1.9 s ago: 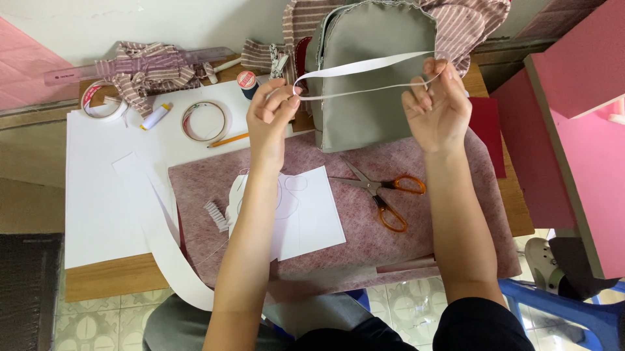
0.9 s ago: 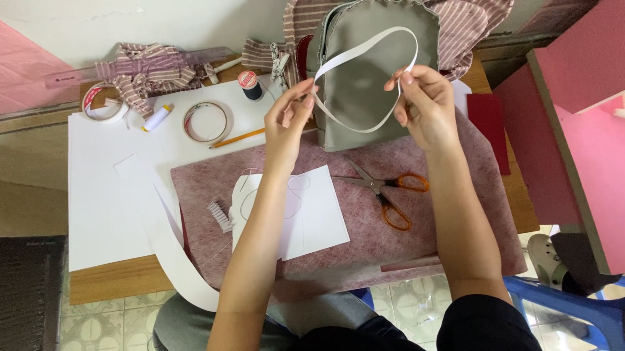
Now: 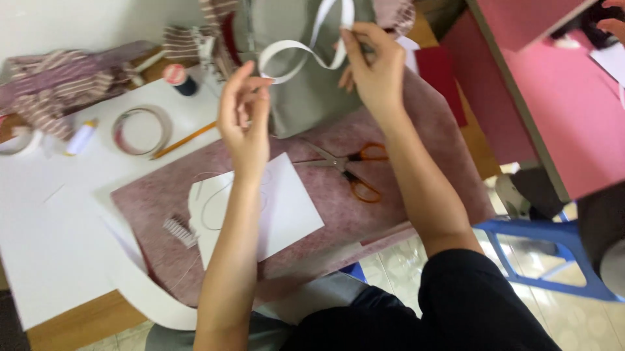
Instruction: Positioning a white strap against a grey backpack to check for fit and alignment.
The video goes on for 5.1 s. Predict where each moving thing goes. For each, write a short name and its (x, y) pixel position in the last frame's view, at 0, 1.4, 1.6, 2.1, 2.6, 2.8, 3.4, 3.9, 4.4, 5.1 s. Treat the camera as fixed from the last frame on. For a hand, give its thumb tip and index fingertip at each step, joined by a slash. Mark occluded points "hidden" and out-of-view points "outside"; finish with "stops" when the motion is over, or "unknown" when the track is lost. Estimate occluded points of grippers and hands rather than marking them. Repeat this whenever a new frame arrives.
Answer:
white strap loop: (303, 47) (282, 13) (271, 24) (262, 32) (260, 29) (260, 29) (258, 27) (259, 27) (256, 22) (255, 31)
left hand: (262, 90)/(250, 67) (240, 90)/(233, 81) (279, 95)/(276, 87) (291, 99)/(287, 92) (292, 98)/(291, 95) (292, 100)/(292, 97) (284, 97)/(285, 92) (286, 98)/(287, 95) (288, 93)/(285, 84) (286, 93)/(285, 90)
right hand: (345, 38)/(341, 30) (345, 50)/(338, 51) (324, 70)/(316, 68) (302, 92)/(295, 84) (304, 84)/(294, 83) (305, 79)/(301, 85) (296, 91)/(292, 86) (295, 90)/(293, 84) (298, 86)/(297, 84) (297, 92)/(295, 90)

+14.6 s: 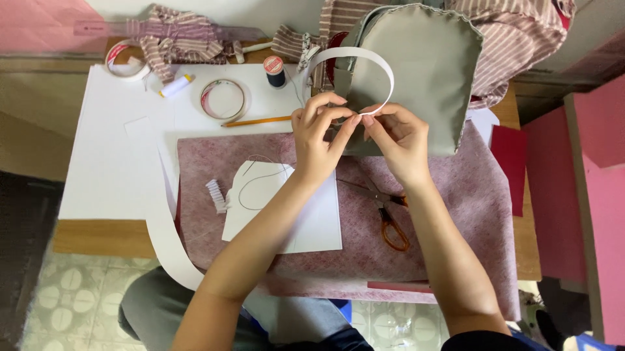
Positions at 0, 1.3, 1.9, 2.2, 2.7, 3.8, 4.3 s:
white strap loop: (352, 52) (373, 69) (348, 85) (352, 78) (329, 85) stops
left hand: (358, 115)/(352, 117) (337, 93)/(323, 70) (325, 114)/(324, 91) (341, 131)/(339, 118) (346, 131)/(345, 125) stops
right hand: (366, 117)/(366, 115) (421, 104)/(418, 96) (386, 106)/(382, 100) (378, 115)/(378, 107) (357, 128)/(359, 123) (373, 122)/(368, 121) (370, 124)/(365, 123)

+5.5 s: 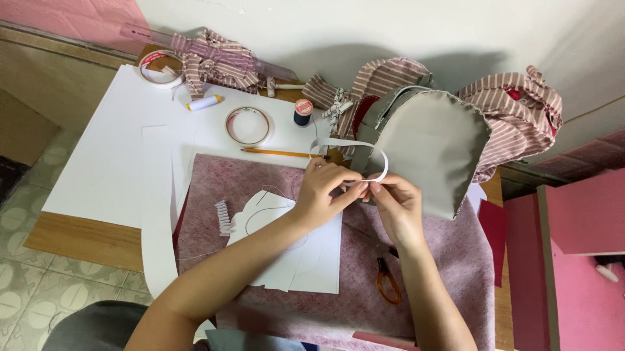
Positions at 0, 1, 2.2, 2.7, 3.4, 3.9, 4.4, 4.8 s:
white strap loop: (349, 142) (350, 144) (355, 144) (356, 145) (364, 144) (365, 146) (366, 144) (359, 155)
left hand: (365, 184)/(364, 181) (368, 191)/(364, 184) (364, 185)/(365, 182) (364, 186)/(367, 184) (320, 142)/(321, 137) (324, 149)/(326, 139) (316, 141)/(325, 139) (315, 138)/(326, 140)
right hand: (374, 185)/(372, 182) (379, 179)/(369, 181) (374, 185)/(372, 181) (379, 183)/(374, 180) (396, 184)/(390, 184) (387, 193)/(381, 193) (378, 197)/(371, 198) (369, 195)/(362, 196)

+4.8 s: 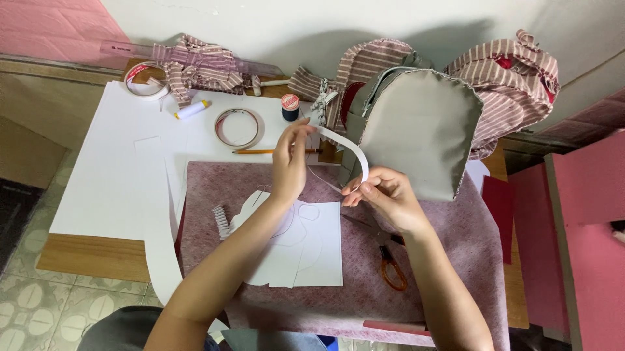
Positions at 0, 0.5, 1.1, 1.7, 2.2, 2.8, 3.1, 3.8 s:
left hand: (301, 131)/(314, 132) (318, 139)/(326, 131) (317, 138)/(324, 132) (312, 134)/(323, 126) (312, 133)/(323, 127) (306, 133)/(319, 128) (304, 132)/(317, 125) (310, 133)/(321, 127)

